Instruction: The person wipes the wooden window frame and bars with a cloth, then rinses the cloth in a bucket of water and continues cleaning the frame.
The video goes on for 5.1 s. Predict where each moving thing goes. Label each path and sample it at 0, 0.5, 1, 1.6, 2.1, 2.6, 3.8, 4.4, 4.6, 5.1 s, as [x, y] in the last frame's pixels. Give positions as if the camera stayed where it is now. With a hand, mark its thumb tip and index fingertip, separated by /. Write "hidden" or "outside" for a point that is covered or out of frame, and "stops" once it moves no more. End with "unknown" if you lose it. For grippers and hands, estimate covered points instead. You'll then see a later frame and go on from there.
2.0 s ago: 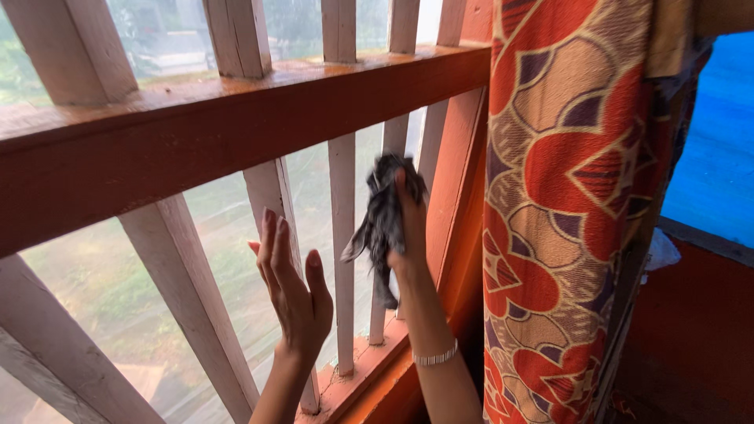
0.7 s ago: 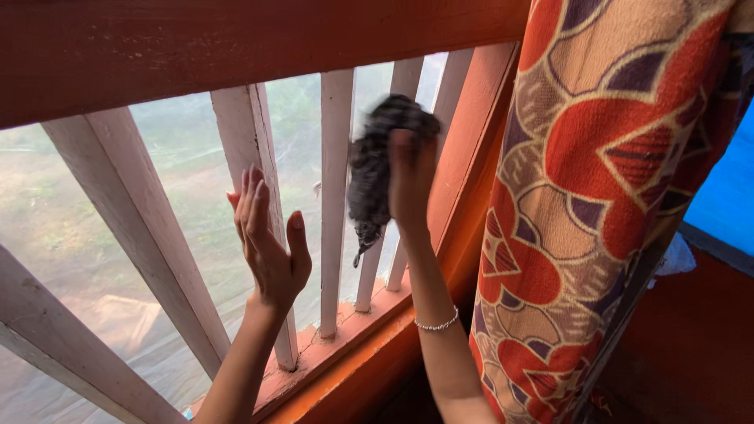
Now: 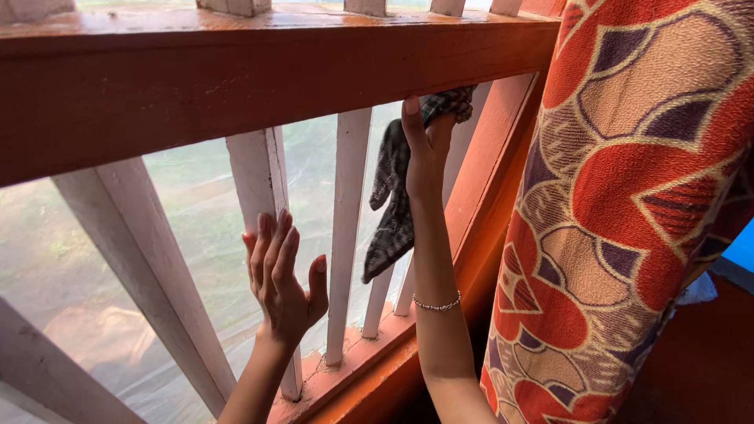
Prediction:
dark checkered cloth: [398, 171] [424, 188] [463, 130] [408, 202] [510, 110] [457, 236] [458, 212] [526, 127] [466, 236] [454, 211]
left hand: [320, 254]/[292, 230] [314, 258]/[289, 235] [316, 265]/[296, 241] [314, 276]/[302, 253] [304, 283]/[308, 269] [308, 288]/[315, 282] [305, 313]/[319, 292] [304, 312]/[315, 291] [313, 311]/[324, 284] [409, 261]/[429, 241]
right hand: [416, 109]/[444, 81] [440, 134]/[437, 144] [513, 64]/[499, 52] [393, 221]/[401, 201] [498, 125]/[508, 100] [465, 187]/[469, 171] [447, 223]/[450, 209] [486, 138]/[525, 133] [440, 230]/[471, 228] [435, 230]/[443, 213]

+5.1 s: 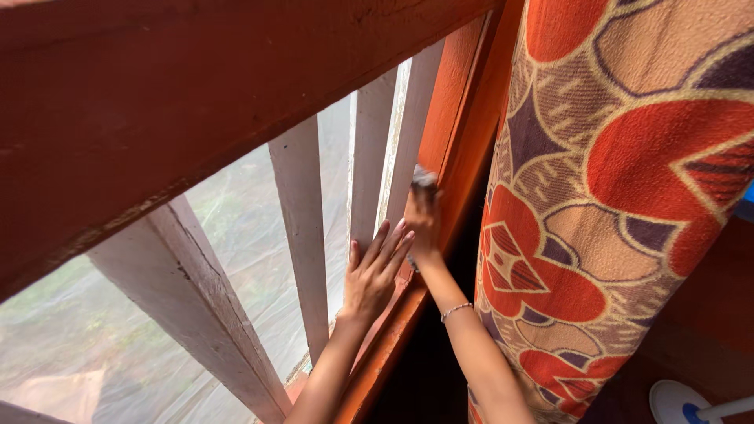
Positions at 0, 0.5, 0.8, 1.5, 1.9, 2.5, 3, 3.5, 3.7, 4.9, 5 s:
dark checkered cloth: [424, 180] [439, 187] [438, 198] [409, 259] [408, 259] [411, 263] [403, 302] [412, 282] [406, 300] [423, 330] [421, 329]
left hand: [394, 255]/[410, 230] [399, 252]/[408, 237] [399, 248]/[405, 235] [398, 248]/[406, 228] [399, 248]/[408, 228] [404, 248]/[411, 228] [398, 246]/[407, 227] [398, 245]/[406, 228] [392, 244]/[402, 226] [421, 340]/[413, 305] [416, 363]/[400, 327]
right hand: [409, 205]/[413, 185] [418, 207]/[436, 184] [412, 209]/[437, 201] [410, 270]/[406, 255] [393, 285]/[393, 269] [400, 286]/[397, 273] [391, 309]/[401, 301] [402, 289]/[408, 284] [414, 292]/[413, 285] [419, 343]/[421, 318] [430, 332]/[420, 311]

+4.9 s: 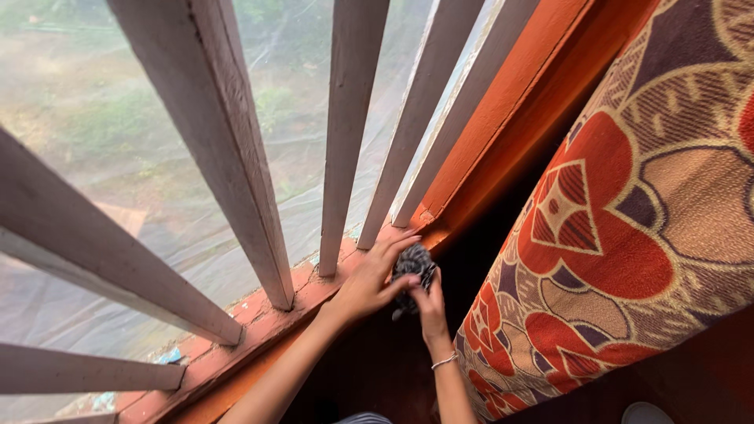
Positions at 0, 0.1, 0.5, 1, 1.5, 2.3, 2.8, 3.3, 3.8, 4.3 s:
dark checkered cloth: [413, 271] [412, 270] [442, 227] [400, 248] [396, 216] [385, 226] [360, 268] [360, 273] [352, 275] [346, 264]
left hand: [410, 277]/[414, 241] [397, 297]/[393, 260] [368, 276]/[368, 283] [371, 287]/[372, 293] [364, 290]/[370, 296] [361, 303]/[368, 309] [337, 337]/[346, 340] [329, 342]/[336, 345] [340, 344]/[348, 350] [321, 349]/[331, 355]
right hand: [405, 283]/[414, 264] [419, 276]/[416, 257] [429, 239]/[440, 225] [401, 249]/[406, 238] [384, 237]/[383, 221] [388, 253]/[384, 215] [370, 290]/[369, 256] [357, 286]/[364, 256] [347, 286]/[342, 226] [374, 284]/[355, 253]

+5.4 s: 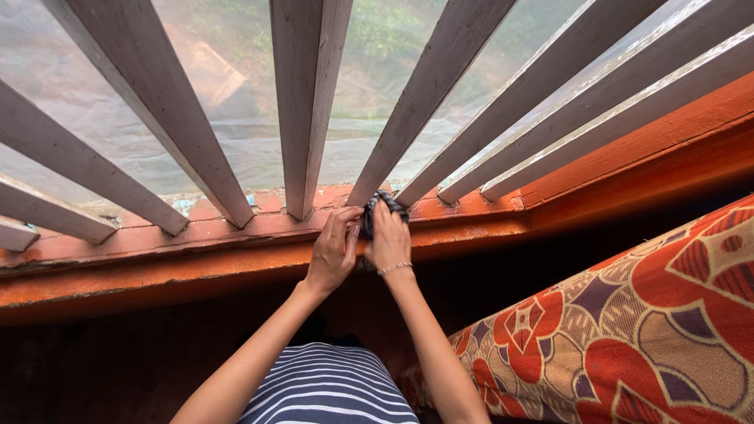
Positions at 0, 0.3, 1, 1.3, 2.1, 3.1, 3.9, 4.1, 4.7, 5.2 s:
dark checkered cloth: [382, 208] [386, 201] [373, 230] [355, 268] [334, 234] [316, 218] [328, 251] [428, 240] [457, 223] [313, 248]
left hand: [354, 233]/[357, 213] [351, 240]/[355, 222] [353, 258]/[350, 236] [361, 298]/[344, 254] [328, 283]/[344, 262] [281, 254]/[279, 233] [280, 257]/[280, 237] [282, 252]/[284, 234] [299, 262]/[306, 241] [257, 271]/[262, 245]
right hand: [369, 243]/[380, 204] [376, 234]/[390, 190] [373, 264]/[370, 226] [367, 268]/[376, 247] [353, 263]/[366, 233] [319, 230]/[316, 201] [334, 272]/[327, 248] [437, 245]/[454, 245] [448, 218]/[464, 225] [298, 258]/[316, 251]

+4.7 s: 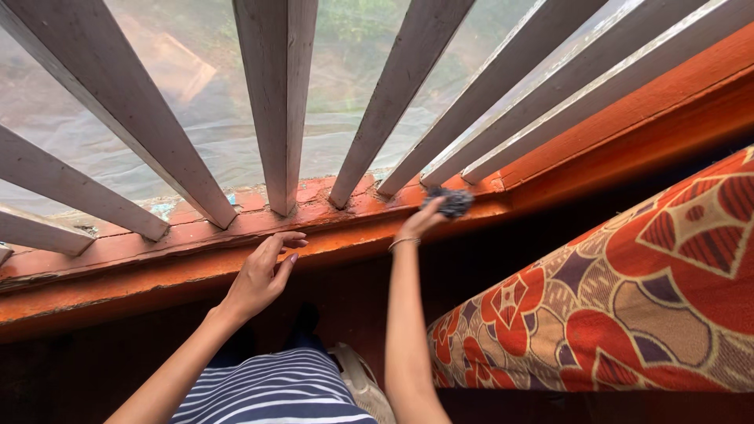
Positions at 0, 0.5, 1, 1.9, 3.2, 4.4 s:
dark checkered cloth: [450, 203] [308, 240] [173, 273] [258, 213] [315, 235] [267, 259]
left hand: [294, 257]/[300, 235] [254, 269]/[256, 243] [205, 280]/[184, 264] [275, 226]/[258, 216] [320, 241]/[310, 237] [249, 264]/[229, 263]
right hand: [441, 199]/[457, 205] [294, 250]/[311, 241] [218, 285]/[212, 258] [348, 138]/[350, 139] [341, 130]/[345, 132] [345, 127]/[351, 130]

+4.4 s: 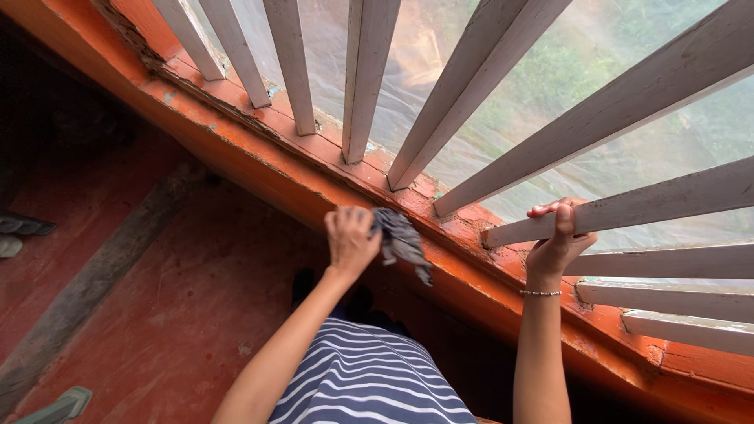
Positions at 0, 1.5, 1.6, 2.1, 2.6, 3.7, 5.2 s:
dark checkered cloth: [397, 237] [370, 170] [370, 176] [371, 195] [360, 200] [372, 197] [308, 116]
left hand: [382, 229]/[372, 216] [358, 211]/[371, 184] [355, 208]/[364, 184] [370, 215]/[385, 190] [366, 213]/[377, 193] [368, 203]/[376, 189] [326, 137]/[327, 110]

